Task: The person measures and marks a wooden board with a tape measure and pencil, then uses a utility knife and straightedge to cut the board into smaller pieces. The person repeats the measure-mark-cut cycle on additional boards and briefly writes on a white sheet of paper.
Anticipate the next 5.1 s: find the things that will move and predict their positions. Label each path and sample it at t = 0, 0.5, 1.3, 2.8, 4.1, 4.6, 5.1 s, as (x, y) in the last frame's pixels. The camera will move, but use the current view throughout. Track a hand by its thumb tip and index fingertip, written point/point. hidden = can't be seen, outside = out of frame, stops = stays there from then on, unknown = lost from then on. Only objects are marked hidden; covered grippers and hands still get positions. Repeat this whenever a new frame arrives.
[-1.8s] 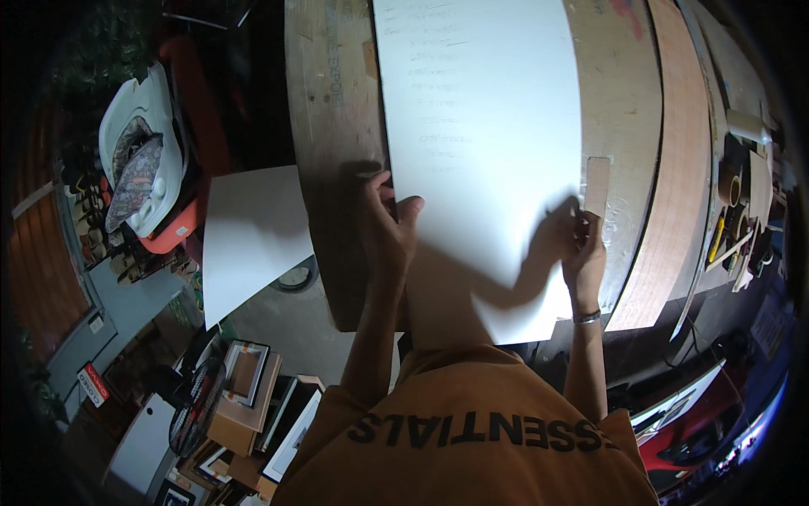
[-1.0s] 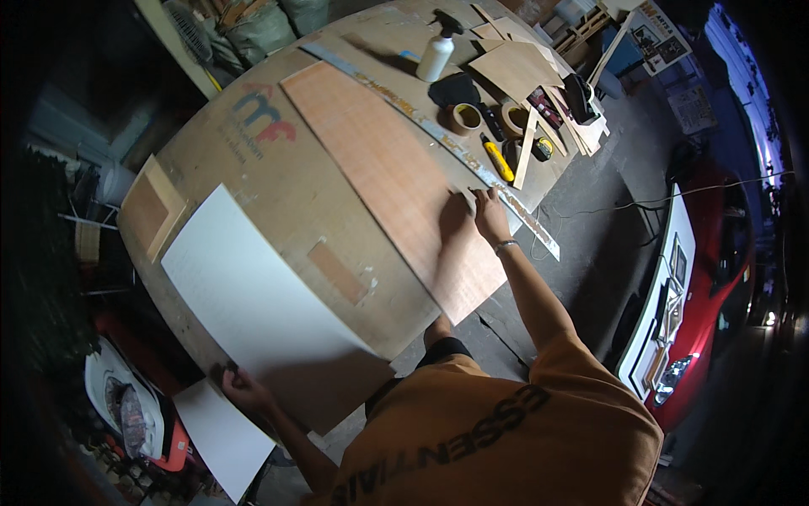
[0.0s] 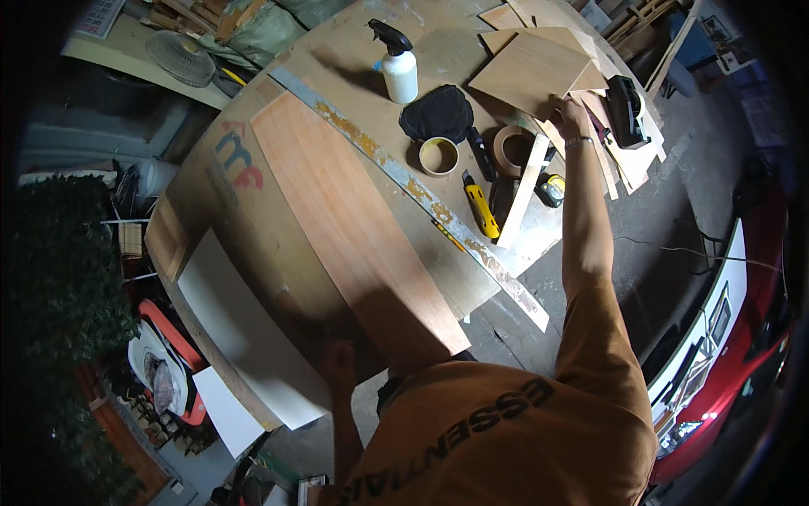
small rectangular plywood board: (531, 73) (422, 188) (437, 183) (435, 111) (370, 271) (388, 296) (397, 291)
wider plywood board: hidden (550, 56) (534, 56) (490, 153) (570, 75) (561, 78) (561, 78)
pinkish plywood board: hidden (584, 44) (584, 44) (569, 55) (559, 24) (559, 24) hidden
left hand: (347, 346)/(348, 344) (414, 281)/(402, 255) (426, 255)/(421, 242) (457, 232)/(450, 215) (334, 320)/(340, 323) (341, 331)/(344, 318) (342, 318)/(354, 297)
right hand: (546, 95)/(546, 92) (482, 240)/(472, 235) (552, 111)/(549, 110) (590, 96)/(589, 93) (588, 108)/(580, 102) (578, 185)/(573, 193) (448, 239)/(454, 229)

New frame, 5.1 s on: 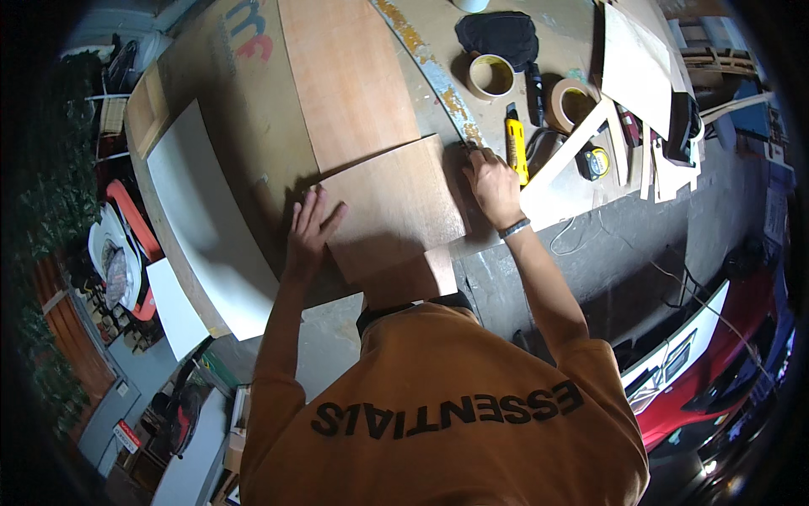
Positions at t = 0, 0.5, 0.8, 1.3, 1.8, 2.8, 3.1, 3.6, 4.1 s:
small rectangular plywood board: (392, 209) (392, 202) (390, 205) (393, 212) (376, 195) stops
yellow and black pencil: (478, 152) hidden hidden hidden hidden hidden hidden (494, 149) (386, 173)
yellow and black tape measure: (593, 162) (593, 162) (593, 162) (598, 160) (613, 221) (320, 251) (273, 238) (245, 212) (245, 217)
left hand: (321, 225)/(341, 204) (332, 206)/(322, 205) (330, 210)/(327, 213) (323, 251)/(330, 247) (318, 228)/(306, 213) (366, 260)/(326, 235) (307, 230)/(269, 226) (262, 198)/(230, 201) (262, 202)/(229, 208)
right hand: (467, 169)/(477, 160) (495, 169)/(501, 161) (609, 172)/(614, 169) (588, 164)/(612, 153) (617, 213)/(621, 216) (370, 249)/(351, 235) (412, 214)/(402, 198) (485, 144)/(487, 133) (392, 169)/(390, 163)

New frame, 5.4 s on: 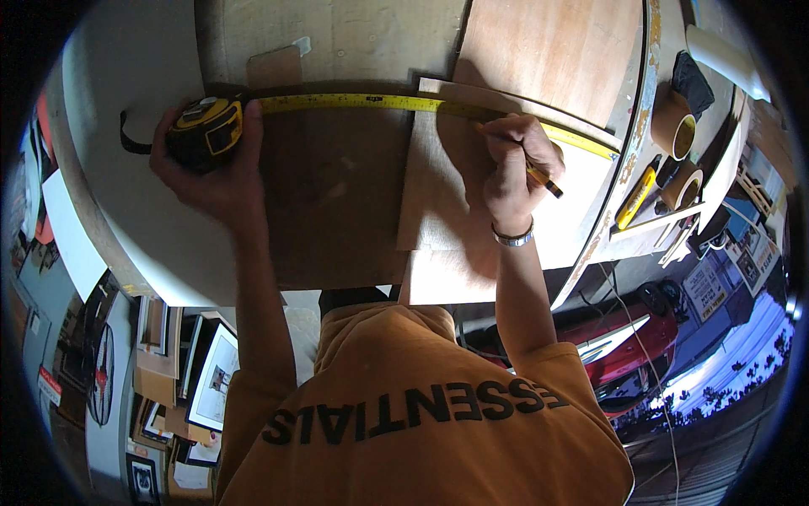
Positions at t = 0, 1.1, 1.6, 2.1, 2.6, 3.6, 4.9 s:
small rectangular plywood board: (499, 175) (499, 175) (499, 175) (499, 175) (499, 175) (499, 175) (528, 180)
yellow and black pencil: (531, 168) (565, 146) (544, 249) (497, 245) (496, 242) (493, 242) (588, 264)
yellow and black tape measure: (205, 132) (209, 126) (223, 195) (224, 212) (224, 208) (224, 209) (151, 233)
left hand: (256, 105)/(174, 111) (256, 100)/(175, 106) (265, 166)/(189, 172) (267, 189)/(195, 196) (267, 185)/(191, 194) (267, 186)/(191, 196) (170, 201)/(138, 218)
right hand: (500, 135)/(484, 127) (567, 129)/(551, 113) (527, 220)/(533, 215) (469, 216)/(460, 211) (464, 210)/(452, 206) (466, 209)/(454, 210) (595, 242)/(584, 225)

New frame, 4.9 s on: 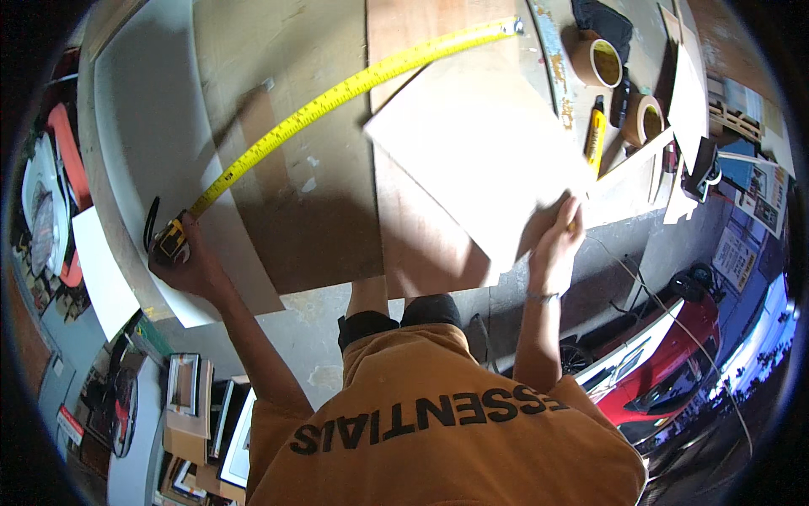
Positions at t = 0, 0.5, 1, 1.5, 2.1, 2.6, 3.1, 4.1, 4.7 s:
yellow and black pencil: (573, 225) (559, 257) (500, 165) (491, 170) (490, 168) (494, 169) (497, 238) (485, 250) (485, 249)
yellow and black tape measure: (171, 242) (222, 203) (219, 190) (219, 191) (220, 190) (220, 191) (240, 244) (241, 256) (242, 256)
left hand: (188, 213)/(161, 232) (254, 182)/(206, 190) (252, 168)/(198, 178) (255, 168)/(199, 177) (255, 170)/(196, 179) (255, 169)/(196, 177) (269, 221)/(216, 227) (269, 237)/(217, 244) (269, 236)/(218, 244)
right hand: (569, 199)/(557, 190) (572, 255)/(540, 244) (468, 147)/(471, 139) (461, 154)/(448, 153) (458, 151)/(446, 152) (465, 153)/(456, 152) (470, 217)/(464, 215) (455, 229)/(446, 225) (456, 227)/(446, 224)

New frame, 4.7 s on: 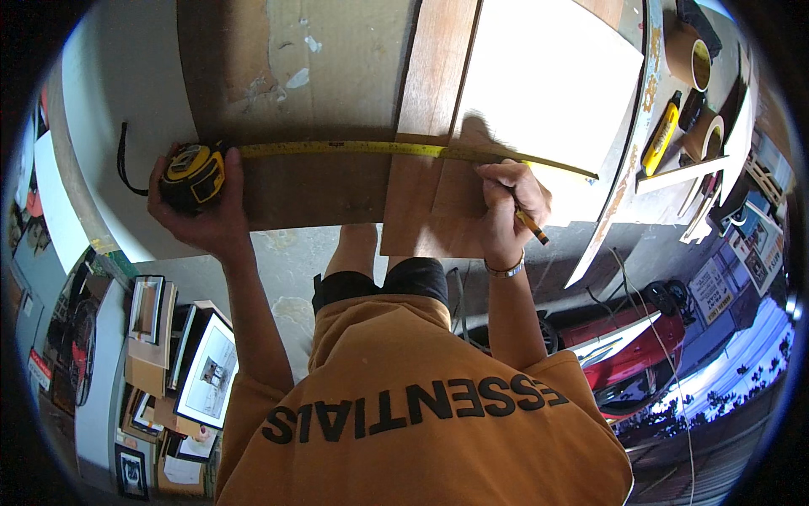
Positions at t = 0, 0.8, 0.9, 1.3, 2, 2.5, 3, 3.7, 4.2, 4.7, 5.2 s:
small rectangular plywood board: (536, 108) (536, 108) (536, 108) (536, 108) (536, 108) (504, 98) (477, 74) (424, 44) (409, 50) (423, 41) (423, 41)
yellow and black pencil: (523, 218) (611, 230) (679, 240) hidden hidden (669, 189) stops
yellow and black tape measure: (193, 177) (193, 173) (193, 169) (232, 77) (659, 119) (659, 119) (659, 119) (659, 119) (659, 119) (659, 119) hidden
yellow utility knife: (661, 134) (661, 134) (661, 134) (661, 134) (666, 219) (633, 222) (581, 206) (503, 266) (421, 265) (405, 277) (394, 275)
long worn metal straightedge: (647, 101) (647, 101) (647, 101) (647, 101) (647, 101) (647, 101) (647, 101) (598, 50) (508, 53) (498, 67) (516, 76)
left hand: (234, 151)/(163, 160) (234, 147)/(164, 158) (234, 144)/(163, 155) (305, 61)/(206, 36) (646, 122)/(675, 97) (487, 140)/(430, 87) outside (329, 160)/(301, 137) (330, 61)/(291, 24) (448, 100)/outside (476, 119)/(544, 14)
right hand: (491, 179)/(481, 173) (607, 199)/(598, 188) (680, 225)/(669, 205) (679, 145)/(686, 149) (646, 208)/(653, 211) (612, 213)/(615, 206) (567, 213)/(575, 190) (486, 264)/(510, 262) (406, 262)/(435, 261) (391, 268)/(429, 256) (384, 267)/(422, 251)

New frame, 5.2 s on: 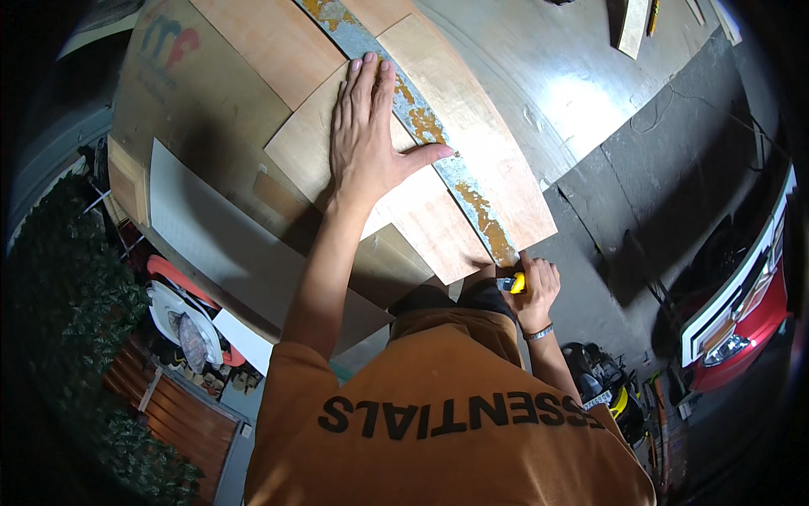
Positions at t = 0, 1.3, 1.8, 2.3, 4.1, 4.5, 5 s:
yellow utility knife: (512, 283) (517, 286) (518, 284) (518, 285) (481, 77) (412, 57) (428, 79)
long worn metal straightedge: (420, 116) (421, 115) (420, 111) (419, 112) (378, 88) (370, 81) (361, 73)
right hand: (501, 282)/(520, 253) (509, 281)/(525, 252) (509, 279)/(526, 251) (509, 281)/(526, 253) (474, 91)/(479, 66) (413, 54)/(420, 42) (432, 89)/(426, 61)

